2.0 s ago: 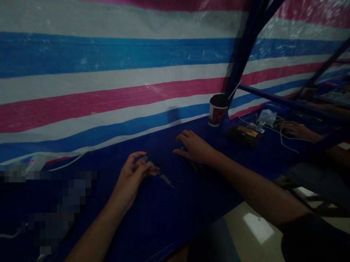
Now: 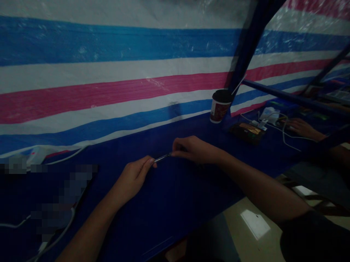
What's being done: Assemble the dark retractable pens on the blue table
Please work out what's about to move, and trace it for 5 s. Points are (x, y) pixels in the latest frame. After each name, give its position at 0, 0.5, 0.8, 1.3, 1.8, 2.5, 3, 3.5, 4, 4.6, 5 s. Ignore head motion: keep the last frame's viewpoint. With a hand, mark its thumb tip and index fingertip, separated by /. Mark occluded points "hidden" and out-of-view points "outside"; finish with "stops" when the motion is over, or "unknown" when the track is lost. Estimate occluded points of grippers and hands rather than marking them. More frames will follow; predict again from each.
dark retractable pen with grey grip: (161, 158) (161, 156) (162, 154) (164, 150) (163, 156) (163, 156) (163, 157) (160, 156) (166, 154) (177, 157) (178, 164)
left hand: (155, 159)/(156, 169) (154, 158)/(155, 168) (153, 158)/(156, 167) (157, 161)/(157, 166) (160, 162)/(159, 164) (159, 163)/(159, 163) (160, 164)/(160, 163) (154, 162)/(154, 159) (163, 143)/(153, 139) (177, 142)/(169, 138) (179, 147)/(172, 144)
right hand: (172, 154)/(174, 152) (172, 150)/(171, 143) (175, 148)/(176, 140) (181, 128)/(182, 120) (172, 142)/(181, 148) (173, 150)/(176, 146) (174, 149)/(183, 155) (172, 147)/(188, 154) (168, 151)/(179, 162) (187, 144)/(198, 148) (189, 161)/(202, 165)

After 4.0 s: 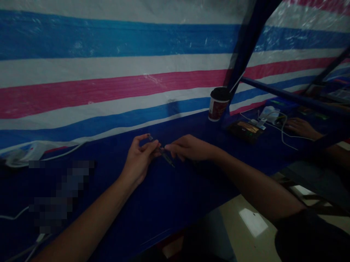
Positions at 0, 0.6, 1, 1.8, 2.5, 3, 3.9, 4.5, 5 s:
dark retractable pen with grey grip: (161, 151) (173, 154) (174, 161) (170, 164) (162, 178) (160, 179) stops
dark retractable pen with grey grip: (184, 153) (184, 153) (184, 153) (184, 153) (162, 176) (161, 174) stops
dark retractable pen with grey grip: (194, 157) (194, 157) (194, 157) (176, 152) (171, 144) (164, 133) (163, 158) (156, 148) (162, 145)
left hand: (159, 140)/(149, 136) (173, 139)/(165, 136) (175, 145)/(169, 141) (172, 146)/(166, 139) (168, 159)/(165, 162) (163, 161)/(161, 162) (160, 160)/(159, 168) (152, 149)/(145, 165) (155, 147)/(154, 163)
right hand: (163, 147)/(175, 159) (184, 142)/(195, 146) (185, 158)/(198, 163) (178, 157)/(187, 161) (174, 151)/(179, 151) (167, 148)/(173, 149) (171, 168)/(189, 166) (168, 145)/(181, 153) (170, 143)/(177, 148)

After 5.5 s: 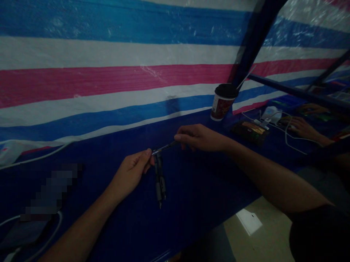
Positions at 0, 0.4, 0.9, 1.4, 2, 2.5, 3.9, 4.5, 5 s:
dark retractable pen with grey grip: (165, 147) (164, 146) (166, 142) (165, 141) (165, 149) (165, 150) (185, 148) (187, 147) (188, 151)
left hand: (153, 148)/(152, 166) (151, 148)/(154, 164) (160, 157)/(162, 156) (158, 155)/(162, 155) (159, 156)/(162, 157) (158, 154)/(160, 161) (156, 148)/(154, 145) (167, 157)/(159, 162) (166, 161)/(158, 171)
right hand: (174, 141)/(179, 143) (175, 138)/(179, 135) (182, 121)/(188, 108) (180, 124)/(186, 119) (176, 129)/(190, 145) (178, 148)/(179, 147) (178, 149)/(166, 127) (176, 142)/(171, 124) (173, 143)/(169, 127)

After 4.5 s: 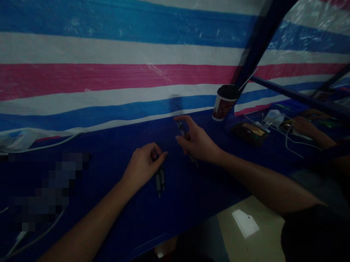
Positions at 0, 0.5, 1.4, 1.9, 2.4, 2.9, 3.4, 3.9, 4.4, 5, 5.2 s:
dark retractable pen with grey grip: (162, 172) (163, 171) (153, 157) (156, 158) (159, 153) (162, 143) (164, 154) (162, 148) (162, 145) (163, 143) (164, 142)
dark retractable pen with grey grip: (187, 143) (188, 147) (188, 146) (188, 146) (191, 162) (192, 156) stops
left hand: (167, 152)/(160, 156) (167, 155)/(159, 165) (154, 142)/(142, 146) (156, 143)/(143, 143) (158, 144)/(142, 133) (158, 148)/(154, 139) (157, 154)/(156, 162) (154, 152)/(152, 162) (154, 149)/(153, 159) (152, 148)/(153, 160) (155, 151)/(157, 159)
right hand: (177, 138)/(173, 121) (174, 138)/(171, 124) (176, 137)/(175, 124) (176, 137)/(175, 127) (175, 143)/(179, 136) (168, 150)/(183, 157) (172, 159)/(182, 160) (173, 152)/(174, 143) (174, 144)/(179, 146) (176, 143)/(180, 135) (177, 134)/(179, 128)

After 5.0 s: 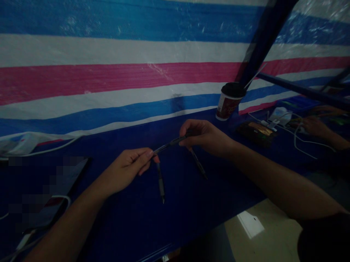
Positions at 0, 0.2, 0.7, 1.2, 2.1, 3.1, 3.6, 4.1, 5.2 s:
dark retractable pen with grey grip: (166, 146) (167, 145) (171, 139) (165, 145) (166, 148) (162, 153) (171, 166) (165, 163) (188, 162)
left hand: (155, 151)/(156, 163) (158, 154)/(160, 162) (160, 156)/(163, 157) (158, 153)/(162, 159) (159, 153)/(163, 158) (160, 156)/(163, 155) (169, 168)/(172, 164) (160, 155)/(144, 140) (178, 155)/(164, 145)
right hand: (180, 145)/(184, 137) (181, 136)/(183, 129) (189, 115)/(192, 116) (179, 134)/(178, 129) (179, 133)/(189, 146) (177, 143)/(187, 151) (181, 124)/(182, 143) (180, 132)/(180, 142) (178, 167)/(164, 146)

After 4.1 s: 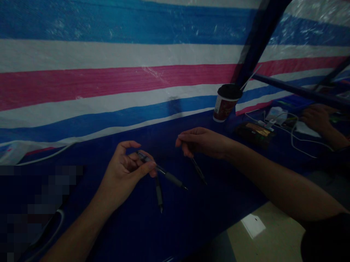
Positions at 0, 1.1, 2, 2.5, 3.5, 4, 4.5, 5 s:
dark retractable pen with grey grip: (158, 189) (158, 189) (158, 189) (157, 180) (157, 173) (155, 163) (153, 159) (154, 164)
dark retractable pen with grey grip: (162, 170) (187, 168) (189, 158) (188, 157) (188, 156) (188, 153) (187, 158) (185, 166)
left hand: (156, 162)/(139, 147) (175, 161)/(160, 150) (163, 164)/(148, 173) (161, 162)/(155, 174) (160, 156)/(157, 153) (154, 153)/(147, 147) (151, 151)/(143, 142) (156, 151)/(146, 151)
right hand: (177, 137)/(178, 147) (176, 173)/(161, 151) (180, 155)/(172, 136) (180, 154)/(171, 132) (178, 155)/(170, 135) (177, 150)/(170, 131) (175, 155)/(169, 135) (175, 159)/(172, 150)

